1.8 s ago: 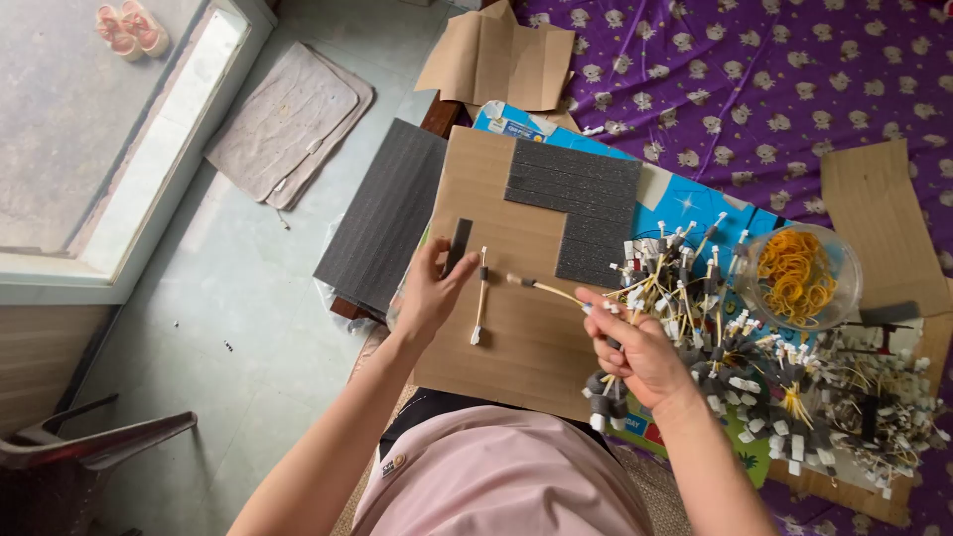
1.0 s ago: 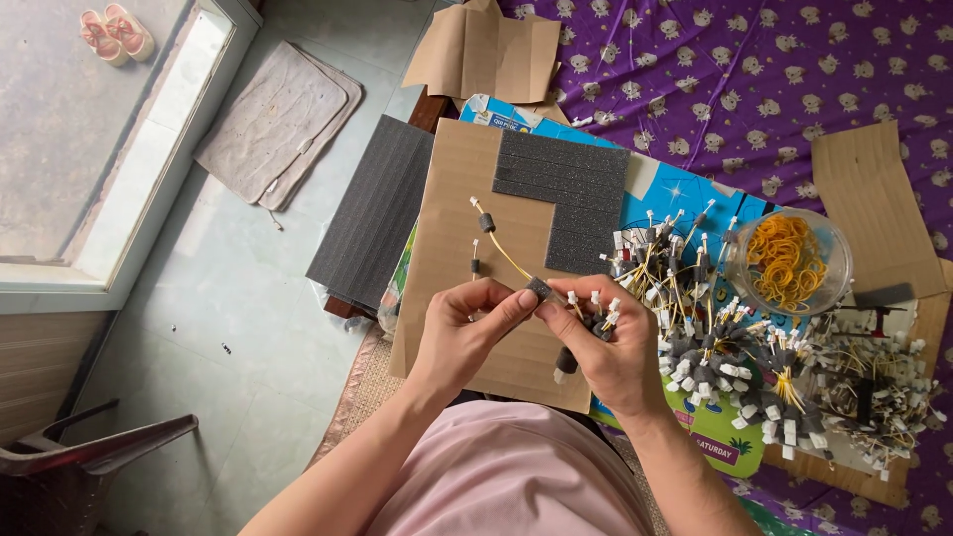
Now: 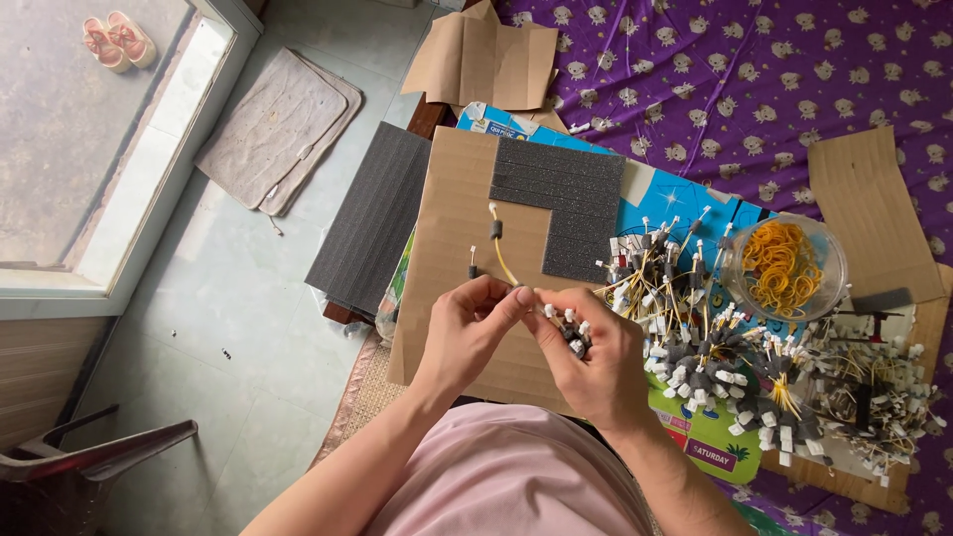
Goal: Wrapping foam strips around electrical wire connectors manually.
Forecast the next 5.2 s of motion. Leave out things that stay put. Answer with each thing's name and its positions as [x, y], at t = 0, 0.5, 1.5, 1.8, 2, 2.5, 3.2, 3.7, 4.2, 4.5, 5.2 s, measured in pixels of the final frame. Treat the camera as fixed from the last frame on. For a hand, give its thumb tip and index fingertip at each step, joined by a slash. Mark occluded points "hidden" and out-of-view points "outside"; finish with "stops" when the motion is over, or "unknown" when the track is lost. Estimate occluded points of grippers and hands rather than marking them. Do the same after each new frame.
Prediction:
bunch of foam-wrapped wires: [575, 337] [584, 341] [598, 336] [579, 352] [584, 349] [583, 345] [580, 337] [572, 342] [574, 352] [598, 348] [525, 369]
yellow wire with white connectors: [505, 262] [494, 276] [525, 279] [504, 274] [490, 284] [481, 300] [461, 308] [466, 322] [532, 320] hidden hidden
dark gray foam strip: [526, 295] [533, 297] [562, 300] [551, 297] [543, 288] [538, 298] [520, 300] [521, 315] hidden hidden hidden
left hand: [526, 294]/[518, 310] [524, 319]/[540, 308] [550, 351]/[560, 329] [527, 331]/[545, 296] [530, 336]/[542, 271] [528, 325]/[532, 280] [512, 292]/[533, 280] [525, 343]/[536, 296] [540, 369]/[528, 372] [525, 324]/[513, 335] [490, 286]/[487, 295]
right hand: [533, 315]/[539, 300] [578, 299]/[569, 284] [587, 291]/[591, 301] [577, 309]/[581, 314] [560, 323]/[567, 314] [564, 305]/[554, 301] [536, 326]/[543, 308] [543, 305]/[537, 325] [592, 282]/[560, 277] [577, 295]/[567, 295] [497, 325]/[493, 331]

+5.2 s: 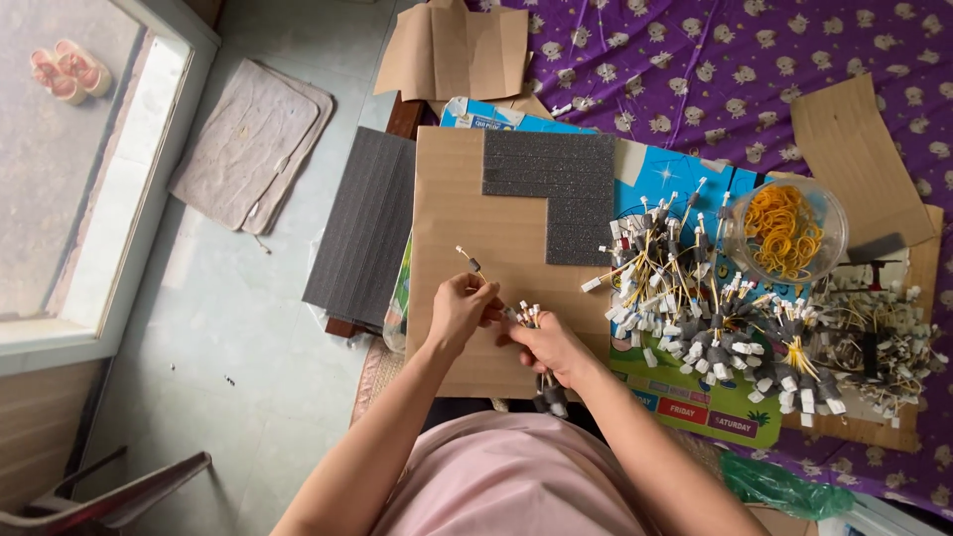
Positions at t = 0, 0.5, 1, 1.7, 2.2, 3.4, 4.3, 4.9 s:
bunch of foam-wrapped wires: [541, 362] [576, 332] [583, 320] [586, 321] [584, 320] [574, 316] [596, 328] [595, 330]
yellow wire with white connectors: [488, 286] [516, 257] [537, 253] [540, 260] [539, 259] [562, 231] [558, 311] [552, 317]
dark gray foam strip: hidden hidden hidden [536, 193] [410, 190] [534, 293] [541, 274] [539, 277]
left hand: [495, 284]/[493, 293] [508, 190]/[499, 187] [534, 172]/[531, 148] [539, 205]/[544, 190] [394, 173]/[392, 152] [553, 266]/[526, 237] [504, 250]/[525, 232] [515, 242]/[521, 264]
right hand: [507, 322]/[503, 328] [556, 291]/[550, 281] [548, 284]/[565, 236] [551, 284]/[567, 235] [550, 283]/[565, 239] [571, 267]/[548, 262] [568, 288]/[564, 301] [568, 286]/[561, 303]

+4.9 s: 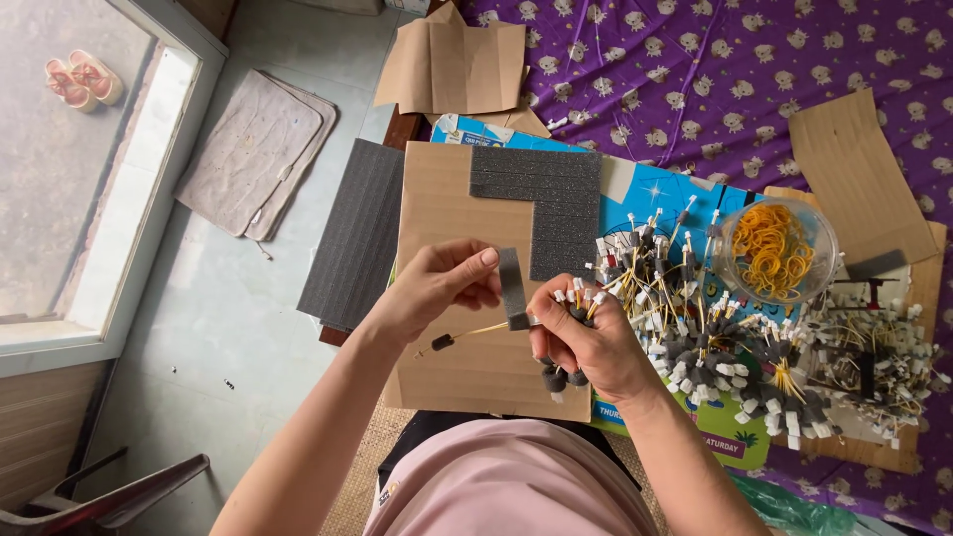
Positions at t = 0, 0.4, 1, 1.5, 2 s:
bunch of foam-wrapped wires: [567, 342] [577, 336] [571, 336] [560, 343] [546, 346]
yellow wire with white connectors: [479, 331] [508, 296] [486, 281] [470, 315] [439, 330]
dark gray foam strip: [514, 289] [530, 296] [535, 286] [524, 305] [500, 317]
left hand: [490, 253]/[498, 275] [515, 292]/[519, 284] [518, 332]/[531, 289] [524, 328]/[530, 283] [482, 309]/[490, 298]
right hand: [541, 298]/[535, 315] [549, 289]/[546, 304] [566, 286]/[559, 300] [551, 287]/[546, 305] [521, 298]/[512, 314]

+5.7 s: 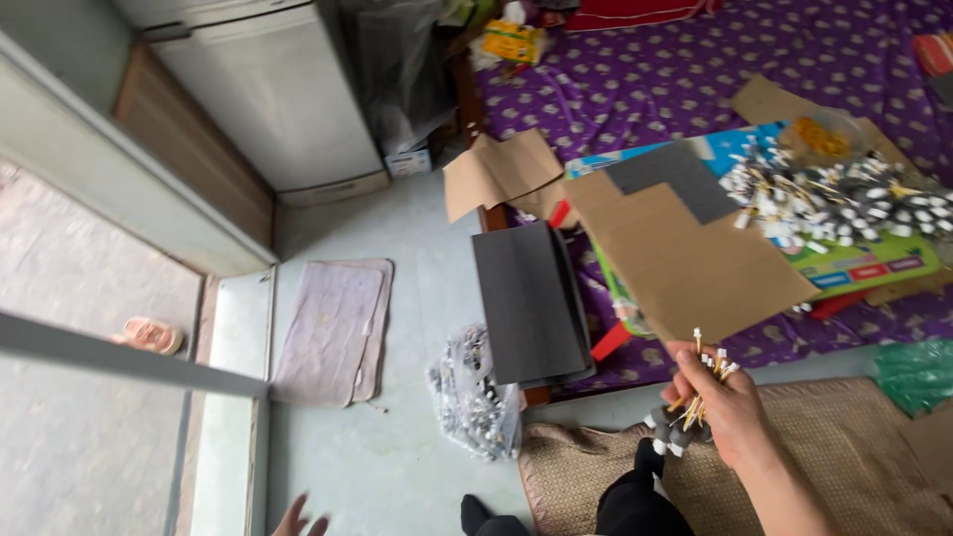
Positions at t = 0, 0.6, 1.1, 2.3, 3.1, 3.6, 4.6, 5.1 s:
bunch of foam-wrapped wires: [689, 405] [921, 354] outside [881, 249] [893, 253] [840, 250] [831, 257] [828, 256]
brown backing sheet with gray foam: [682, 238] [682, 238] [682, 238] [684, 274] [737, 248] [745, 257] stops
stack of dark foam sheets: [532, 302] [532, 302] [532, 302] [532, 302] [532, 302] [532, 302] [579, 290] [579, 283]
left hand: [350, 494]/[327, 468] [721, 252]/[708, 247] [813, 209]/[801, 198] [732, 227]/[717, 211] [811, 213]/[793, 189] [635, 220]/[619, 222] [565, 306]/[540, 312] [579, 307]/[557, 318]
right hand: [682, 360]/[671, 351] [915, 312]/[890, 310] [951, 252]/[923, 257] [846, 226]/[840, 237] [857, 231]/[847, 240] [823, 252]/[804, 235] [810, 260]/[797, 250] [808, 259]/[793, 249]

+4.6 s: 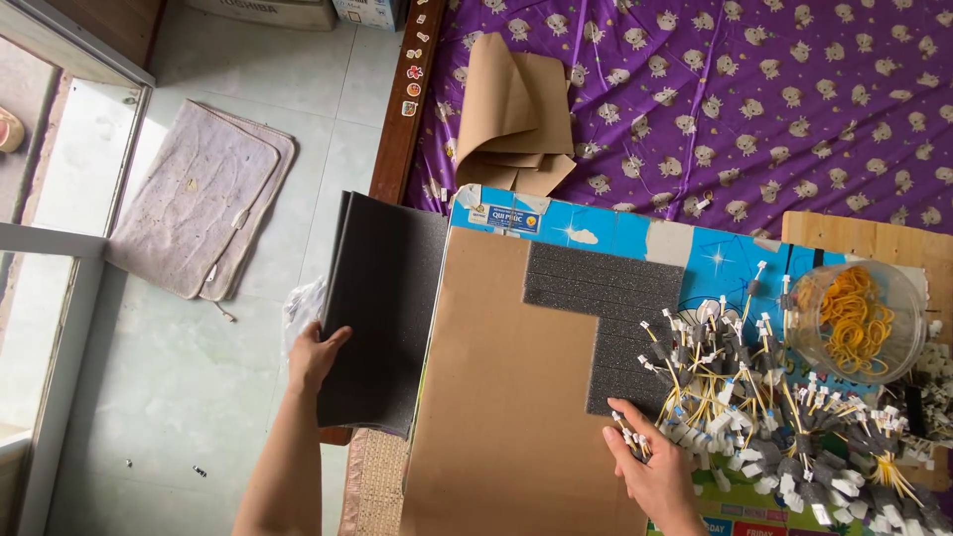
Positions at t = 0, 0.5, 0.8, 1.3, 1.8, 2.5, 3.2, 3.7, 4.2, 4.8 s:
bunch of foam-wrapped wires: [633, 441] [629, 438] [626, 442] [627, 447] [624, 443] [621, 431] [731, 478] [712, 468] [713, 433] [725, 440]
stack of dark foam sheets: [381, 313] [374, 311] [372, 316] [374, 312] [357, 288] [387, 294] [428, 333] stops
left hand: [348, 333]/[326, 325] [353, 348]/[338, 341] [345, 340]/[306, 324] [342, 350]/[333, 338] [413, 333]/[416, 332] [375, 309]/[345, 303] [673, 403]/[682, 390] [608, 417]/[619, 403] [561, 391]/[562, 371] [678, 428]/[697, 400]
right hand: [606, 433]/[608, 404] [603, 431]/[604, 401] [600, 434]/[601, 405] [596, 438]/[600, 411] [599, 439]/[599, 407] [596, 421]/[597, 392] [716, 424]/[703, 401] [686, 411]/[676, 395] [680, 410]/[678, 395] [688, 403]/[680, 381]

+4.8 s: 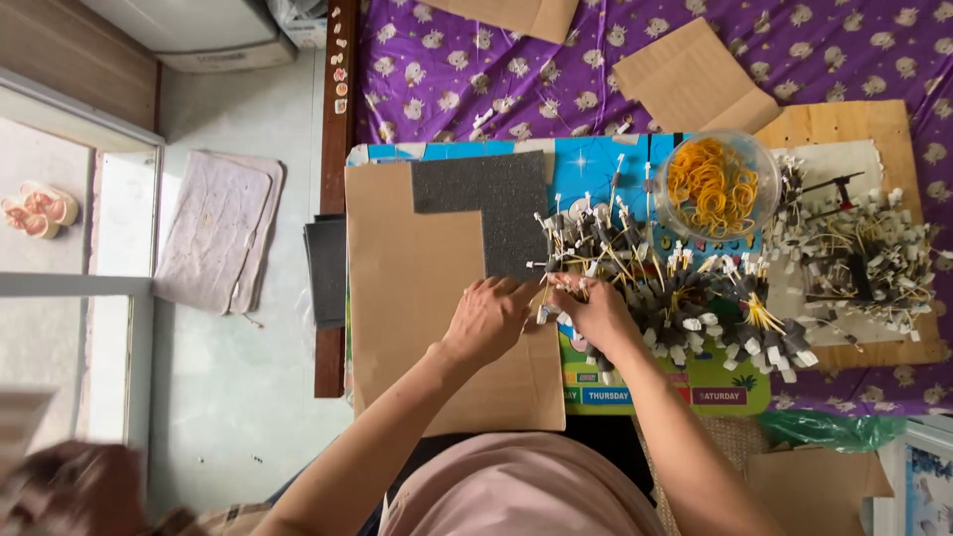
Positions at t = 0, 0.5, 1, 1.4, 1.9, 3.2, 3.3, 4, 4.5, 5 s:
bunch of foam-wrapped wires: [588, 325] [590, 333] [564, 323] [567, 322] [600, 360] [590, 369] [589, 371] [568, 385] [556, 390] [564, 332]
yellow wire with white connectors: hidden [501, 298] [509, 314] [512, 310] [516, 305] [508, 293] [507, 294] [469, 317] [456, 343] [466, 311]
small pale paper slip: hidden hidden [415, 265] [434, 285] [450, 338] hidden hidden hidden hidden hidden
left hand: [525, 314]/[536, 287] [531, 319]/[537, 308] [428, 258]/[427, 249] [438, 281]/[420, 274] [447, 330]/[451, 319] [445, 464]/[444, 462] [449, 473]/[448, 471] [414, 517]/[412, 521] [476, 352]/[470, 334] [418, 294]/[398, 270]
right hand: [548, 297]/[548, 284] [553, 294]/[548, 292] [553, 322]/[551, 303] [546, 321]/[548, 313] [566, 320]/[559, 314] [566, 327]/[556, 324] [566, 330]/[556, 327] [536, 351]/[528, 349] [524, 349]/[520, 348] [566, 277]/[556, 273]

